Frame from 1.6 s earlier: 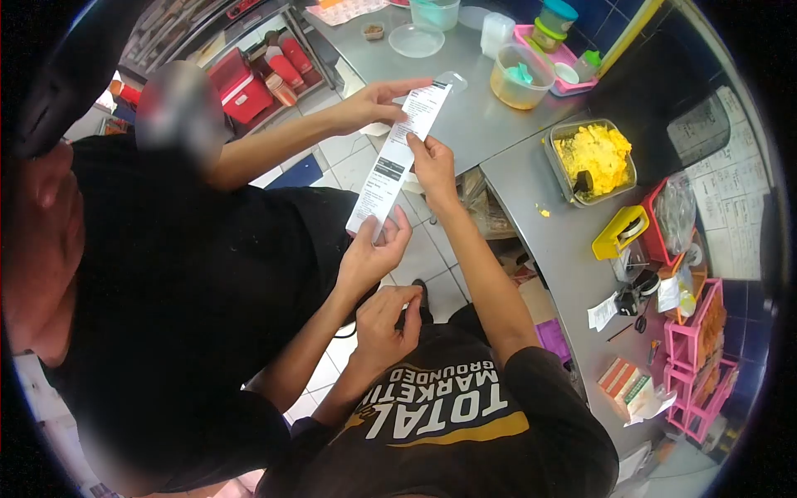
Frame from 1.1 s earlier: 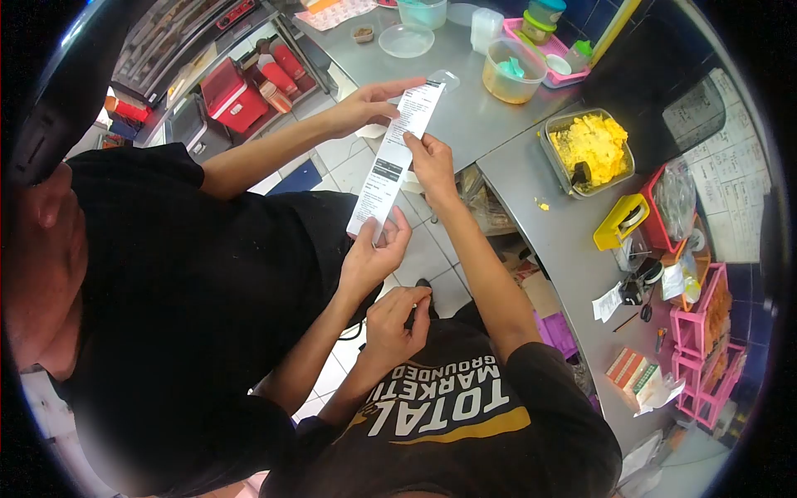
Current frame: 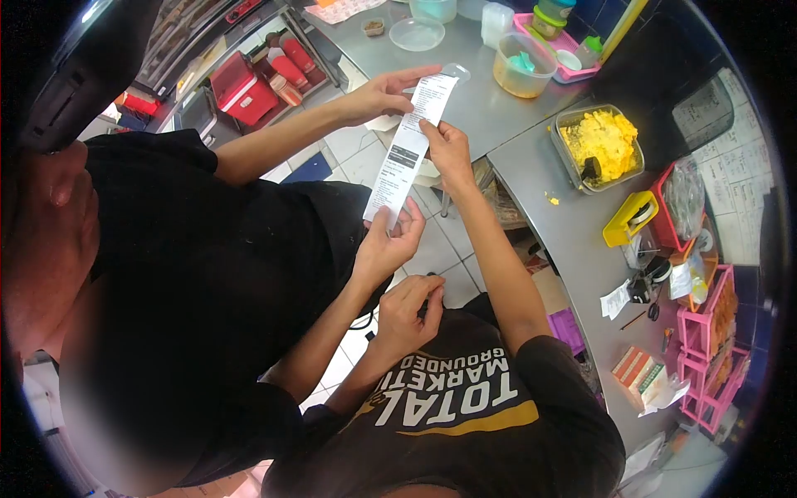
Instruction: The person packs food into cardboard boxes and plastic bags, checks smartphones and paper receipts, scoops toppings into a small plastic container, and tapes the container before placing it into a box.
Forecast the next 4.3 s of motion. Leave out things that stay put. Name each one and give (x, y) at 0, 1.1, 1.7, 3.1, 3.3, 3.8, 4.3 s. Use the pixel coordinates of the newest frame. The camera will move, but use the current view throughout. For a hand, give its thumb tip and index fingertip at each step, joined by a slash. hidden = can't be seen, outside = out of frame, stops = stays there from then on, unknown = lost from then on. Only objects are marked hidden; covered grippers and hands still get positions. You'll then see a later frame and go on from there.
bagged food boxes with receipt: (645, 380) (645, 380) (645, 380) (659, 412) (646, 452) (622, 465) (626, 449)
left hand: (438, 291)/(440, 283) (437, 292)/(440, 285) (489, 305)/(493, 298) (686, 404)/(689, 401) (676, 448)/(676, 447) (655, 465)/(666, 455) (664, 453)/(674, 441)
right hand: (421, 121)/(413, 124) (412, 136)/(408, 126) (511, 275)/(510, 267) outside outside outside outside

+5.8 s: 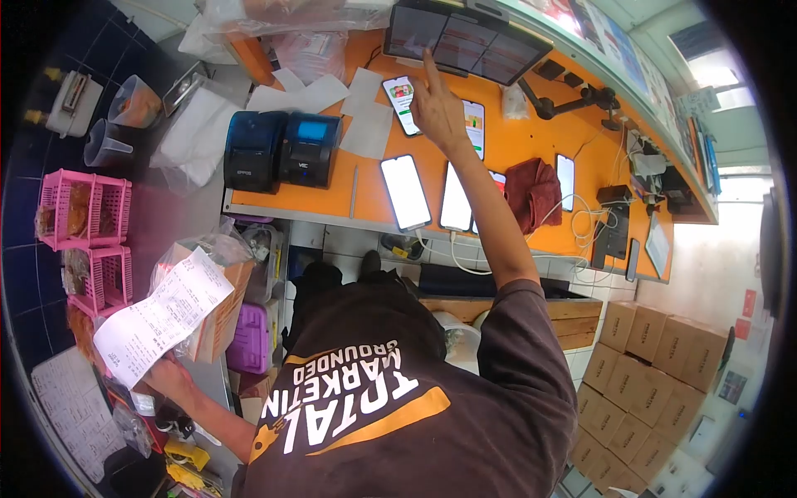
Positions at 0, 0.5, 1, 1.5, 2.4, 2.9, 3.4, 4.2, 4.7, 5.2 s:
bagged food boxes with receipt: (199, 299) (202, 301) (224, 249) (429, 173) (676, 32) outside hidden hidden hidden hidden
left hand: (140, 343)/(128, 335) (140, 342)/(126, 335) (109, 305)/(93, 285) (460, 10)/outside unknown
right hand: (420, 94)/(417, 82) (421, 92)/(420, 81) (294, 175)/(264, 198) (456, 217)/(393, 190) (614, 11)/(641, 15) outside/(620, 4) (377, 138)/(389, 120) (226, 442)/(214, 442) outside outside

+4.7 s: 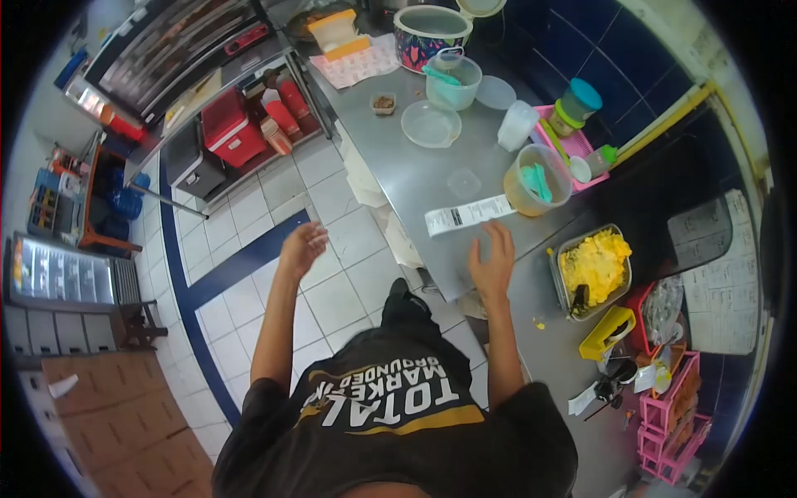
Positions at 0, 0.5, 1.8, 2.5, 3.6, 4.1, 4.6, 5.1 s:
orange and green cardboard food box: (339, 35) (339, 35) (389, 128) (511, 256) (524, 261) stops
small clear container of meat: (384, 103) hidden (561, 362) stops
small white paper slip: (575, 405) (575, 405) (575, 405) (575, 405) (591, 401) (523, 478) hidden hidden
left hand: (312, 225)/(320, 223) (317, 61)/(320, 65) (347, 144)/(355, 143) (477, 254)/(478, 249) (592, 406)/(588, 408) (539, 475)/(535, 477) (502, 466)/(506, 460) (536, 334)/(542, 331)
right hand: (477, 243)/(485, 228) (366, 99)/(386, 78) (557, 352)/(576, 365) (551, 338)/(554, 335) (579, 417)/(589, 410) (536, 470)/(530, 464) outside (569, 417)/(584, 411)

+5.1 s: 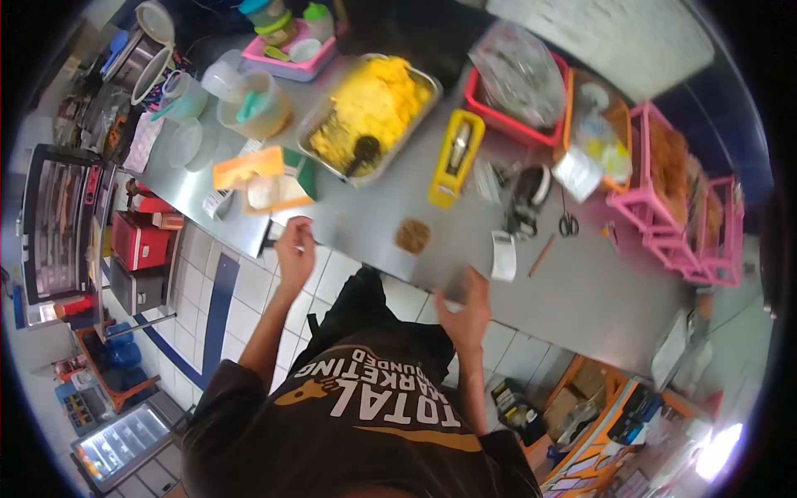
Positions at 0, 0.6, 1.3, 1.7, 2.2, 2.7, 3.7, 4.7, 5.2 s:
small clear container of meat: (412, 235) (314, 147) (197, 123) (200, 118) (200, 117) (208, 111) (214, 56) (235, 23) (234, 18)
round blue lid: (255, 4) (255, 4) (231, 1) (215, 1) (223, 19) (196, 18) stops
lime green measuring scoop: (279, 54) (279, 54) (279, 54) (279, 54) (279, 54) (267, 48) outside outside outside
left hand: (307, 234)/(310, 227) (269, 122)/(303, 120) (170, 112)/(192, 104) (173, 109)/(195, 99) (173, 106)/(195, 96) (179, 100)/(201, 91) (184, 50)/(209, 40) (209, 22)/(231, 15) (209, 17)/(228, 7)
right hand: (452, 296)/(475, 276) (277, 160)/(288, 96) (244, 10)/(245, 5) (244, 7)/(243, 4) (282, 12)/(286, 12) (272, 48)/(277, 49) outside outside outside

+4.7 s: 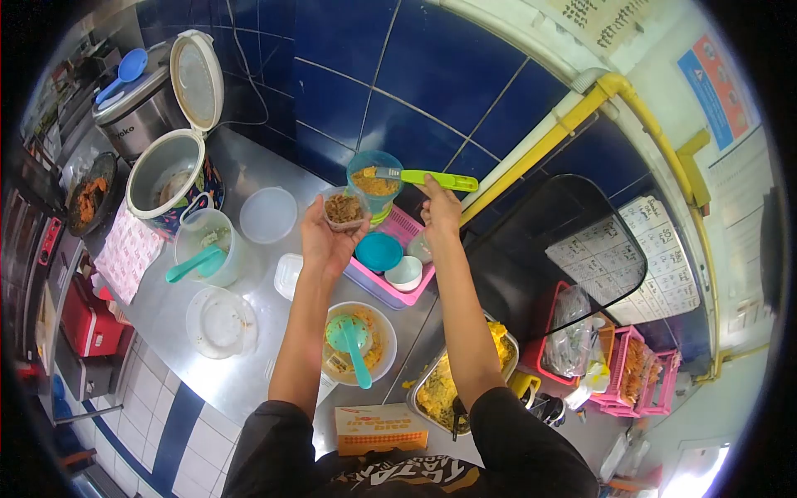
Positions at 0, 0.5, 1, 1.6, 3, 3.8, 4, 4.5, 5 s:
small clear container of meat: (344, 208) (352, 207) (351, 207) (295, 249) (252, 281) (253, 283) (252, 286) (212, 327) (215, 422)
round blue lid: (379, 251) (379, 251) (379, 251) (379, 251) (365, 175) (356, 168) (354, 171) (364, 177) (373, 182)
lime green measuring scoop: (430, 179) (430, 197) (402, 254) (390, 246) (368, 253) stops
left hand: (318, 195)/(347, 195) (326, 193)/(357, 191) (330, 192)/(360, 185) (263, 241)/(301, 231) (218, 280)/(258, 261) (217, 282)/(257, 262) (216, 286)/(253, 263) (182, 334)/(213, 304) (188, 426)/(210, 401)
right hand: (427, 175)/(428, 183) (422, 198)/(420, 200) (402, 253)/(401, 234) (383, 244)/(382, 245) (367, 181)/(375, 174) (342, 180)/(357, 150) (343, 183)/(352, 153) (341, 188)/(349, 148) (282, 379)/(271, 359)

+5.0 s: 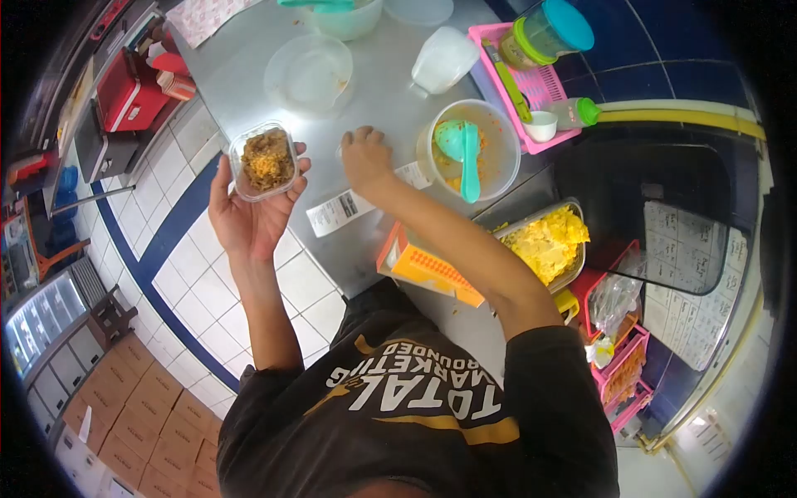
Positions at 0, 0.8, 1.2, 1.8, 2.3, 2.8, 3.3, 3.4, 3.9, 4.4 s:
small clear container of meat: (265, 161) (480, 387) (494, 413) (498, 411) (498, 412) (499, 402) (508, 348) (504, 343) (513, 351) (513, 347)
small clear square lid: (355, 144) (517, 421) (513, 426) (517, 424) (516, 423) (517, 415) (522, 362) (518, 357) (525, 367) (525, 365)
left hand: (221, 158)/(275, 129) (465, 365)/(486, 365) (497, 403)/(497, 394) (502, 411)/(504, 397) (500, 410)/(502, 398) (502, 402)/(506, 388) (518, 341)/(510, 330) (514, 335)/(505, 323) (523, 345)/(512, 340) (524, 345)/(515, 339)
right hand: (355, 159)/(354, 131) (478, 407)/(488, 399) (489, 423)/(514, 410) (480, 420)/(512, 411) (486, 421)/(512, 411) (517, 401)/(505, 396) (538, 341)/(534, 337) (536, 340)/(531, 336) (493, 374)/(489, 373) (509, 352)/(511, 349)

